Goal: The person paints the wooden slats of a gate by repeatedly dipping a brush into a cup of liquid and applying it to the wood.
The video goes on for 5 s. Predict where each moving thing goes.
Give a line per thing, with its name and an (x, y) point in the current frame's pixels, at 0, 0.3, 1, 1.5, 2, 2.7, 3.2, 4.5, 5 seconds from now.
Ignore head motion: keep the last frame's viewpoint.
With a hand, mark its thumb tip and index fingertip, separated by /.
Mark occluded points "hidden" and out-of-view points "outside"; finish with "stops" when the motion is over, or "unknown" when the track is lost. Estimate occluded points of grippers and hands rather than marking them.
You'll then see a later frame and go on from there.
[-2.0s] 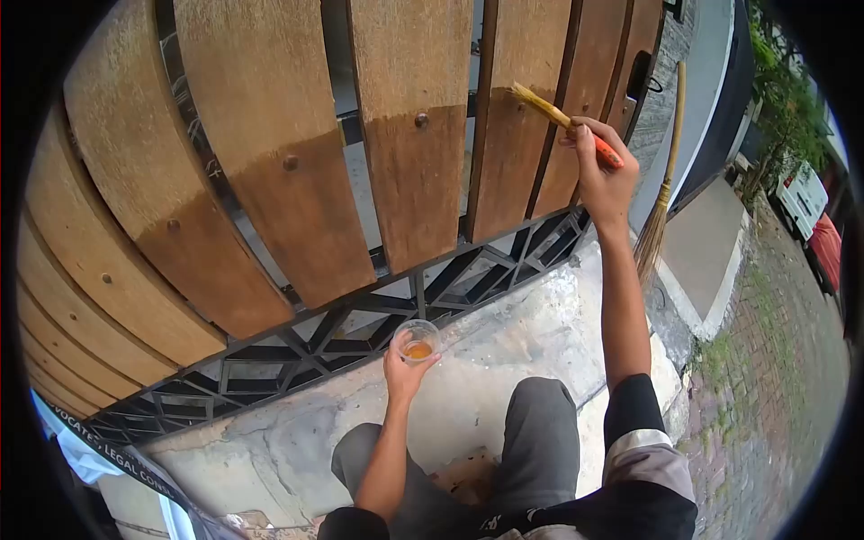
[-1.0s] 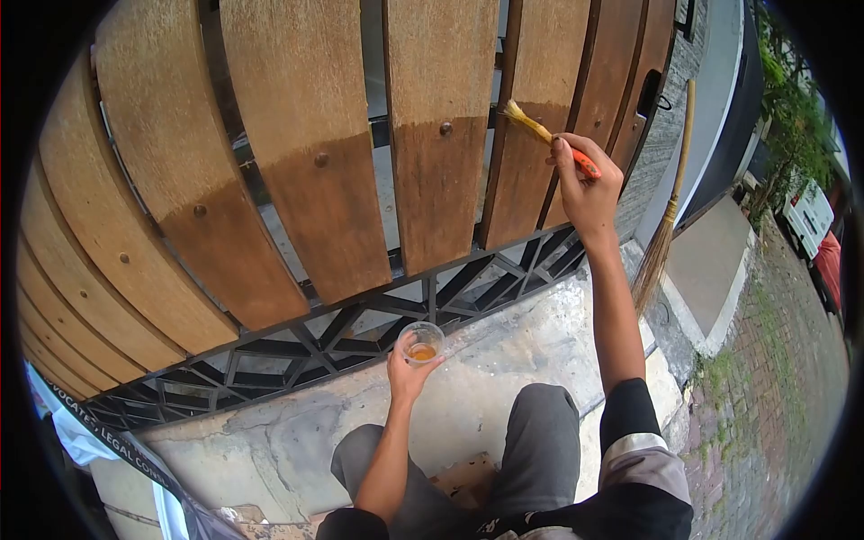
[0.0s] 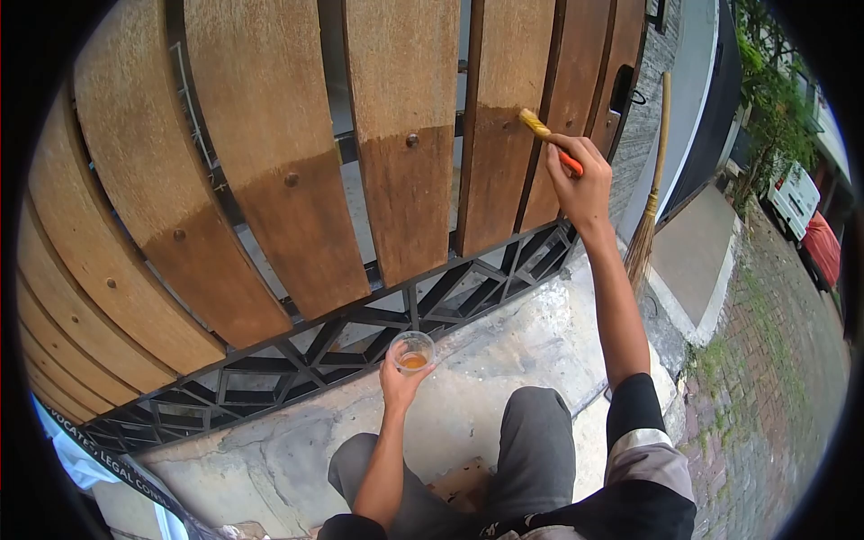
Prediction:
paintbrush with orange-tipped handle: (551, 140) (559, 144) (539, 261) hidden hidden hidden hidden hidden hidden
clear plastic cup of varnish: (412, 355) (416, 354) (395, 394) hidden hidden hidden hidden hidden hidden
left hand: (433, 368)/(402, 343) (437, 367)/(404, 342) (446, 409)/(373, 375) unknown
right hand: (554, 146)/(553, 136) (581, 151)/(570, 143) (569, 214)/(549, 251) unknown

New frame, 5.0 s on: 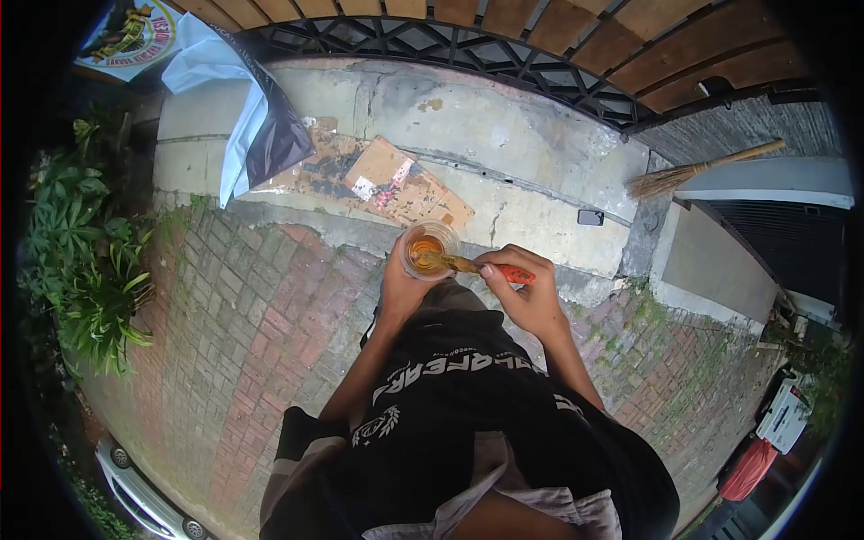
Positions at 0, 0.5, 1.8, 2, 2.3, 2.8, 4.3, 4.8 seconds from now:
paintbrush with orange-tipped handle: (477, 267) (459, 250) (510, 47) (554, 50) (568, 73) (603, 90) (595, 79) (693, 66)
clear plastic cup of varnish: (429, 250) (429, 244) (474, 70) (509, 74) (529, 89) (527, 105) (520, 60) (627, 37)
left hand: (452, 270)/(422, 230) (451, 264)/(421, 224) (484, 96)/(467, 47) (519, 100)/(502, 51) (539, 115)/(526, 64) (536, 134)/(523, 84) (531, 89)/(522, 40) (643, 66)/(624, 22)
right hand: (485, 270)/(481, 261) (468, 253)/(463, 251) (524, 46)/(522, 46) (558, 48)/(558, 50) (575, 67)/(574, 72) (615, 89)/(611, 91) (636, 88)/(605, 87) (715, 73)/(694, 71)

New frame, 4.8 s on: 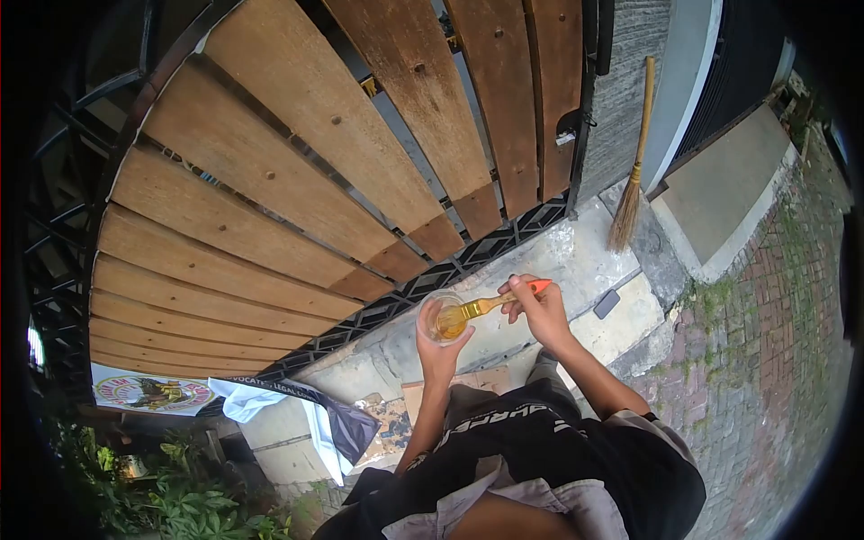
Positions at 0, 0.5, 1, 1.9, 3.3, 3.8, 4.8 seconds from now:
paintbrush with orange-tipped handle: (493, 302) (460, 269) (455, 239) (493, 110) (495, 172) (487, 161) (503, 203)
clear plastic cup of varnish: (444, 319) (418, 276) (411, 250) (394, 294) (379, 293) (382, 292) (376, 298)
left hand: (473, 329)/(433, 300) (438, 295)/(413, 255) (434, 269)/(407, 230) (419, 313)/(389, 275) (402, 307)/(374, 276) (406, 306)/(376, 275) (398, 312)/(368, 280)
right hand: (514, 277)/(501, 294) (488, 249)/(473, 262) (489, 215)/(471, 231) (523, 113)/(505, 111) (500, 167)/(498, 172) (495, 163)/(493, 160) (510, 199)/(509, 202)

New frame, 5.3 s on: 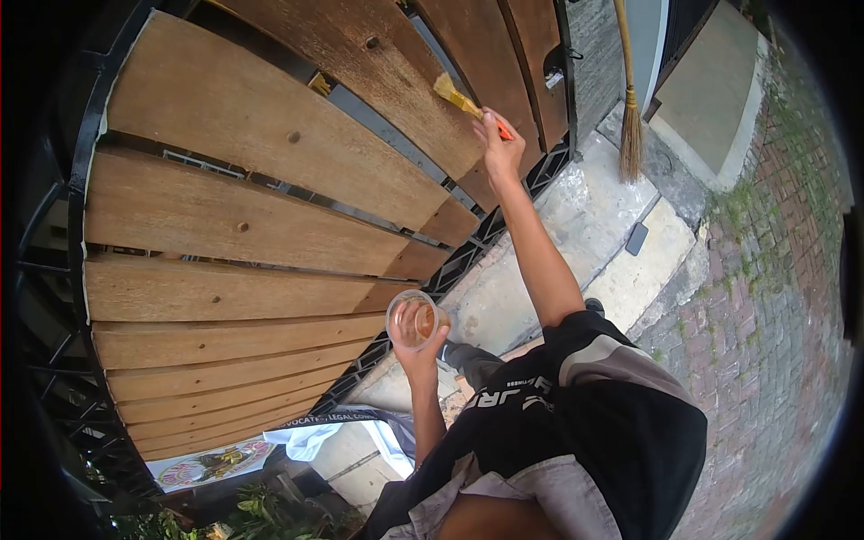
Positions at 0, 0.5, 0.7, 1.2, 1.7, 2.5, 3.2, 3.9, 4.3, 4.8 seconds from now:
paintbrush with orange-tipped handle: (474, 109) (425, 42) (451, 93) (527, 223) (486, 287) (493, 289) (490, 255) (496, 164) (428, 65) (491, 147)
clear plastic cup of varnish: (414, 320) (416, 314) (416, 309) (446, 286) (479, 281) (471, 288) (435, 275) (365, 334) (360, 318) (366, 316)
left hand: (446, 330)/(402, 303) (449, 324)/(404, 296) (448, 319)/(404, 292) (472, 298)/(433, 268) (496, 298)/(465, 259) (492, 302)/(460, 269) (465, 287)/(423, 256) (389, 335)/(356, 324) (384, 318)/(349, 307) (390, 319)/(356, 305)
right hand: (487, 113)/(483, 110) (458, 45)/(445, 45) (467, 89)/(462, 90) (551, 207)/(539, 213) (491, 278)/(496, 278) (505, 268)/(502, 278) (522, 239)/(509, 247) (506, 159)/(504, 162) (460, 68)/(451, 69) (497, 140)/(496, 146)

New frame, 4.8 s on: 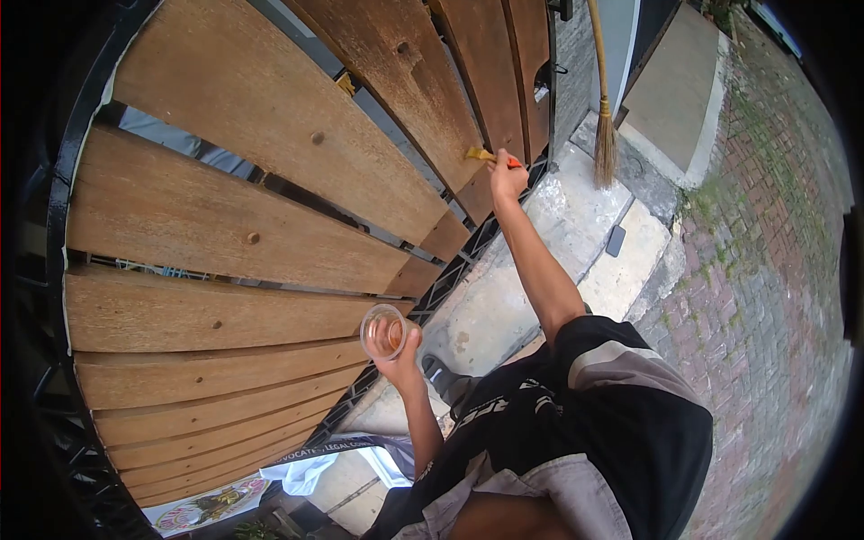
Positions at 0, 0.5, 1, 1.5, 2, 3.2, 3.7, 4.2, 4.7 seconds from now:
paintbrush with orange-tipped handle: (494, 158) (495, 166) (462, 70) (470, 161) (470, 178) (522, 245) (481, 307) (473, 305) (497, 280)
clear plastic cup of varnish: (387, 332) (395, 329) (393, 332) (391, 323) (395, 323) (458, 309) (476, 308) (476, 310) (457, 306)
left hand: (416, 332)/(374, 322) (425, 331)/(382, 317) (422, 333)/(381, 320) (421, 325)/(380, 311) (423, 323)/(383, 309) (480, 316)/(442, 296) (496, 320)/(462, 293) (496, 321)/(462, 292) (482, 312)/(443, 292)
right hand: (501, 151)/(498, 157) (505, 164)/(504, 166) (482, 80)/(474, 74) (466, 159)/(470, 155) (472, 180)/(474, 175) (537, 222)/(528, 233) (476, 296)/(483, 291) (463, 296)/(474, 289) (517, 255)/(509, 265)

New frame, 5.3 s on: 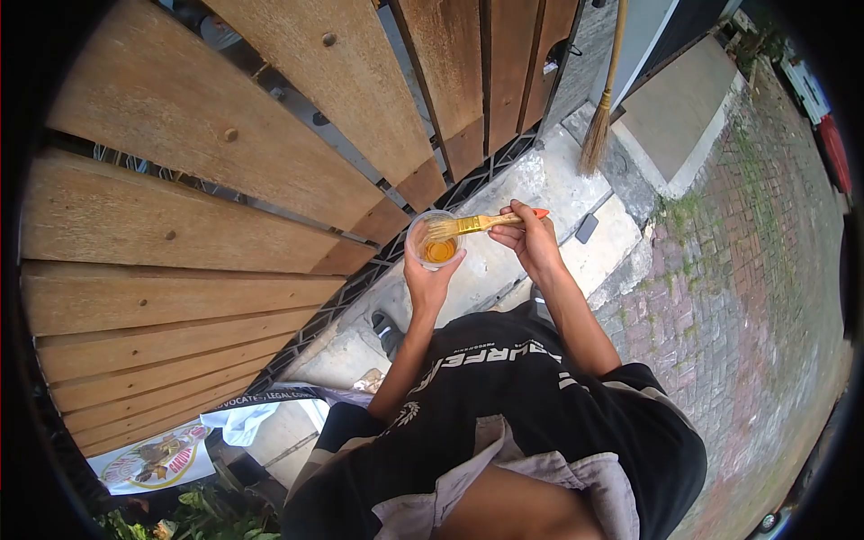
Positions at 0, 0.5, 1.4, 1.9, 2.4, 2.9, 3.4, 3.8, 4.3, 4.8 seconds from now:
paintbrush with orange-tipped handle: (487, 221) (509, 63) (467, 92) (486, 118) (478, 160) (477, 160) (482, 86) (473, 127) (469, 127) (449, 24)
clear plastic cup of varnish: (436, 240) (403, 194) (345, 265) (345, 262) (359, 260) (370, 260) (376, 263) (370, 263) (362, 263) hidden
left hand: (464, 252)/(425, 222) (438, 205)/(388, 177) (372, 274)/(334, 251) (370, 270)/(335, 246) (387, 270)/(349, 243) (397, 271)/(355, 244) (408, 272)/(362, 247) unknown
right hand: (516, 202)/(504, 211) (549, 67)/(531, 68) (490, 99)/(480, 95) (500, 118)/(490, 117) (484, 157)/(481, 159) (486, 158)/(483, 159) (507, 98)/(493, 92) (481, 123)/(475, 125) (474, 130)/(474, 127) (453, 46)/(457, 35)

